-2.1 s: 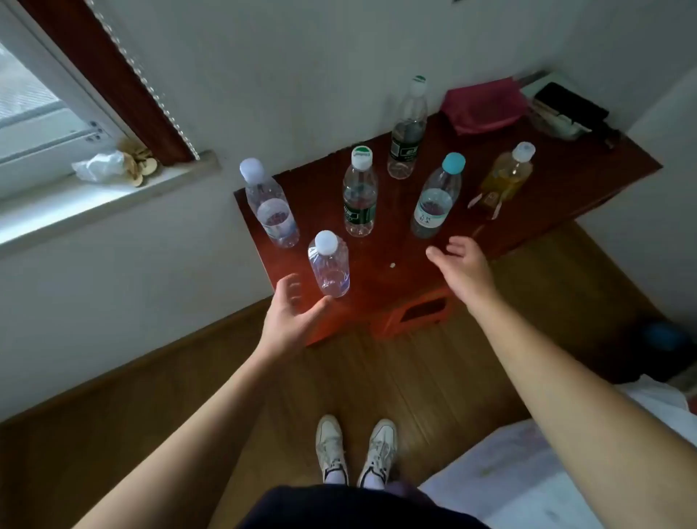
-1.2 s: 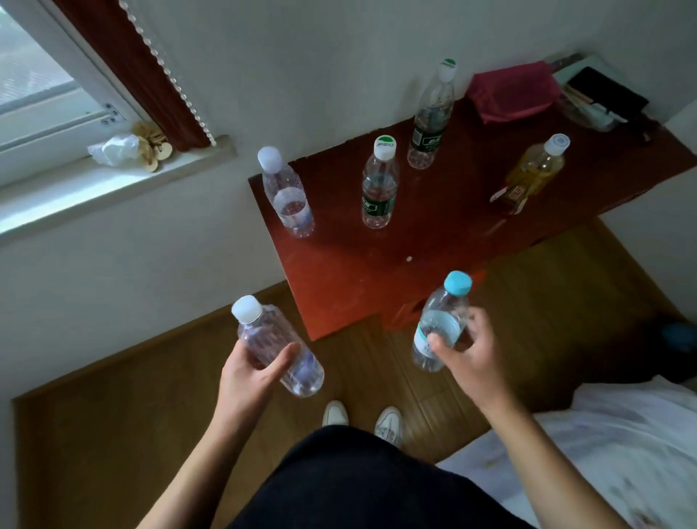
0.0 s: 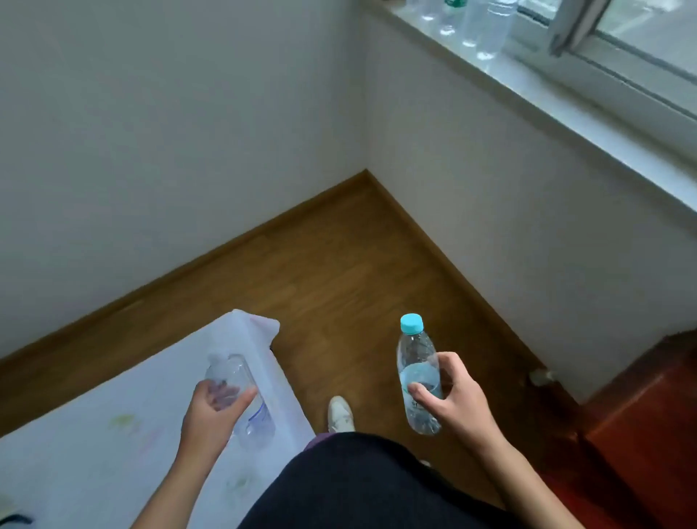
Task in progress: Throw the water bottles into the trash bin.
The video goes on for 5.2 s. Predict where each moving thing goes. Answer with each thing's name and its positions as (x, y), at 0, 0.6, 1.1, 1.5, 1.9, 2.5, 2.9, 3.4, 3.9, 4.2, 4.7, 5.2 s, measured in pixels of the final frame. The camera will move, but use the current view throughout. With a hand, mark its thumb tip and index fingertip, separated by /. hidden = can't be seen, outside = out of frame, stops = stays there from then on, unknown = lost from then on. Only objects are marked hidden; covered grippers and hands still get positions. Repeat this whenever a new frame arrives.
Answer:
clear bottle with white cap: (239, 397) (221, 266) (175, 270) (119, 279) outside outside outside outside outside outside outside outside
water bottle with teal cap and label: (419, 375) (354, 241) (266, 149) (157, 155) (73, 157) outside outside outside outside outside outside outside
left hand: (255, 390)/(230, 382) (233, 261)/(215, 259) (185, 264)/(171, 284) (118, 273)/(111, 299) (9, 251)/outside outside outside outside outside outside outside outside
right hand: (406, 387)/(424, 363) (349, 255)/(363, 241) (267, 159)/(273, 151) (154, 159)/(168, 160) (77, 166)/(82, 159) outside outside outside outside outside outside outside

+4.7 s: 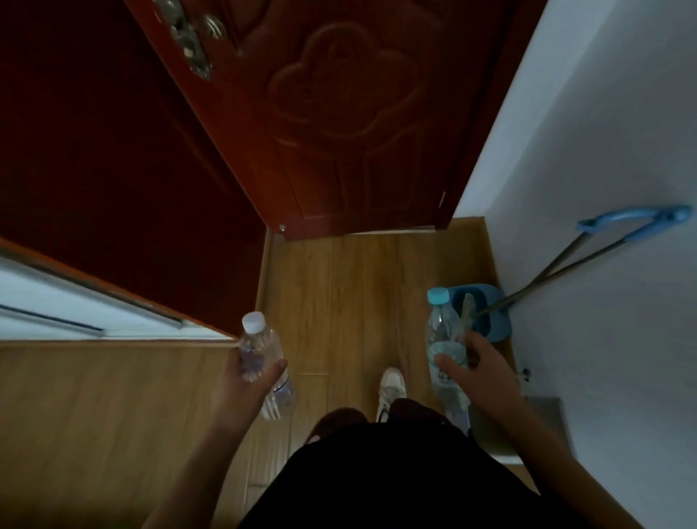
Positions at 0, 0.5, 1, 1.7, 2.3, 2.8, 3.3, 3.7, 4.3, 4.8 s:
clear bottle with white cap: (266, 366) (284, 247) (387, 254) (477, 319) (508, 379) (493, 394) (494, 418) (483, 418) (500, 408) (500, 408)
water bottle with teal cap and label: (446, 351) (434, 280) (458, 446) (522, 482) (488, 464) (480, 456) (483, 469) (473, 460) (506, 435) (498, 426)
left hand: (284, 361)/(261, 349) (298, 239)/(289, 220) (401, 254)/(404, 232) (512, 340)/(520, 315) (534, 400)/(543, 385) (507, 410)/(519, 399) (504, 434)/(520, 421) (493, 425)/(501, 417) (477, 352)/(469, 350) (477, 357)/(469, 355)
right hand: (434, 357)/(449, 346) (414, 269)/(439, 265) (445, 421)/(465, 444) (541, 469)/(556, 494) (513, 451)/(512, 469) (504, 448)/(500, 462) (512, 466)/(502, 477) (500, 455)/(492, 466) (520, 425)/(526, 440) (505, 413)/(516, 429)

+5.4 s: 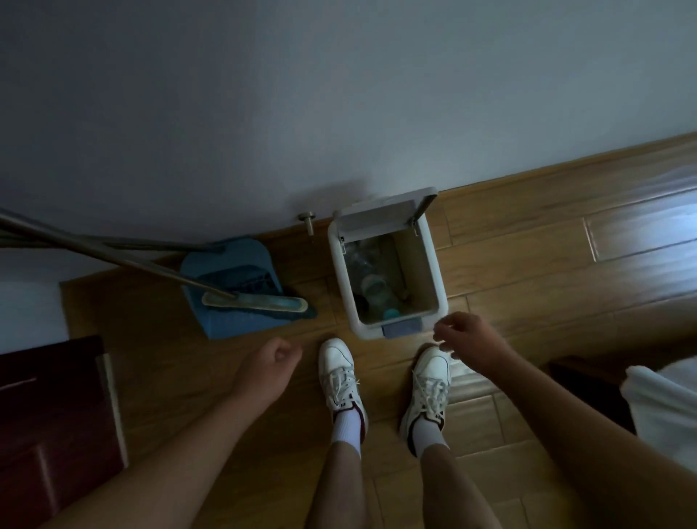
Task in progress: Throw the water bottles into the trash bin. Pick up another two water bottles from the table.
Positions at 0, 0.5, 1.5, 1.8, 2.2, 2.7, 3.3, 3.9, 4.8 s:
left hand: (299, 344)/(298, 349) (365, 416)/(358, 416) outside outside outside outside outside outside outside
right hand: (434, 329)/(434, 333) outside outside outside outside outside outside outside outside

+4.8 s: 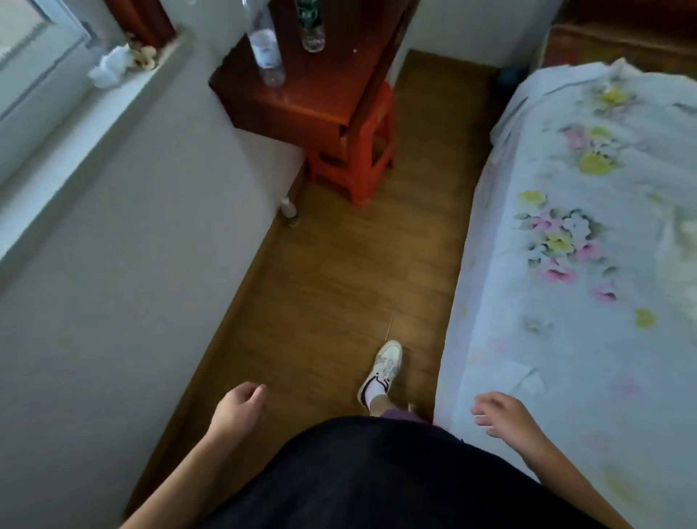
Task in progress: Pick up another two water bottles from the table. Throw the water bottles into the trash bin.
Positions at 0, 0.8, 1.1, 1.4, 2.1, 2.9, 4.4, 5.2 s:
water bottle with green label: (310, 20) (310, 20) (310, 20) (310, 20) (310, 20) (302, 16) (511, 191) (517, 274)
yellow bottle with red label: hidden outside outside outside outside outside (402, 83) (336, 261)
left hand: (264, 385)/(268, 400) (331, 176)/(334, 185) (383, 117)/(384, 126) (405, 91)/(406, 102) (370, 55)/(377, 64) outside (503, 158)/(514, 180) (496, 260)/(513, 268)
right hand: (475, 402)/(472, 409) (470, 193)/(466, 195) (507, 184)/(502, 191) (531, 144)/(525, 150) (458, 7)/(454, 14) outside (417, 77)/(401, 79) (351, 252)/(333, 265)

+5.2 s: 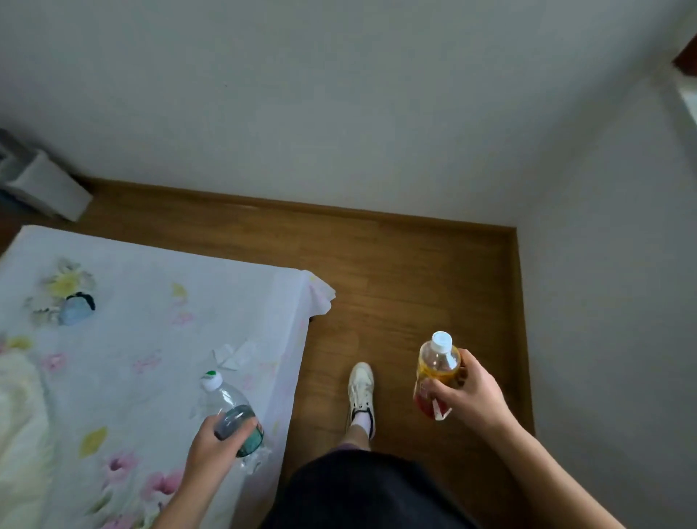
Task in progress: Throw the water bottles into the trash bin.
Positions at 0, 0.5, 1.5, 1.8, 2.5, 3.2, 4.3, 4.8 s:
water bottle with green label: (234, 420) (303, 248) (232, 193) (189, 167) (120, 161) outside outside outside
yellow bottle with red label: (437, 376) (469, 266) (324, 110) (293, 98) (162, 77) (108, 87) outside outside
left hand: (259, 423)/(240, 421) (319, 252)/(304, 250) (244, 180)/(235, 208) (200, 155)/(188, 179) (129, 148)/(128, 178) (14, 147)/(9, 166) outside outside
right hand: (424, 385)/(439, 363) (455, 267)/(472, 255) (317, 111)/(319, 104) (286, 100)/(288, 91) (157, 78)/(154, 74) (102, 88)/(104, 85) outside outside

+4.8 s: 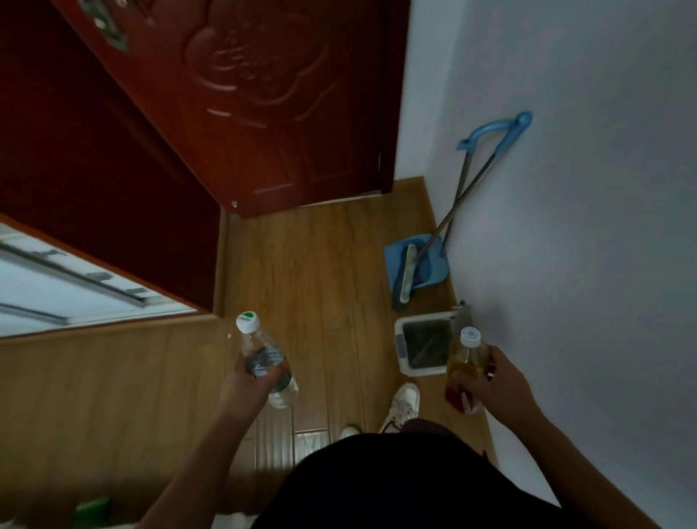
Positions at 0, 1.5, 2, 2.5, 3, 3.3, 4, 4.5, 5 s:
water bottle with green label: (266, 361) (409, 270) (415, 307) (432, 334) stops
yellow bottle with red label: (466, 370) (419, 376) (419, 375) (425, 386) (432, 371) (442, 361) (422, 355) stops
left hand: (285, 366)/(269, 359) (417, 277)/(422, 262) (422, 315)/(429, 302) (436, 341)/(445, 328) (424, 314)/(422, 314) (407, 297)/(404, 297) (401, 297)/(397, 297) (400, 290)/(396, 290) (424, 306)/(418, 311)
right hand: (451, 377)/(470, 356) (429, 337)/(447, 353) (430, 343)/(440, 356) (438, 355)/(449, 366) (444, 342)/(454, 353) (449, 329)/(467, 342) (432, 343)/(438, 353) (417, 381)/(414, 385) (368, 485)/(363, 479)

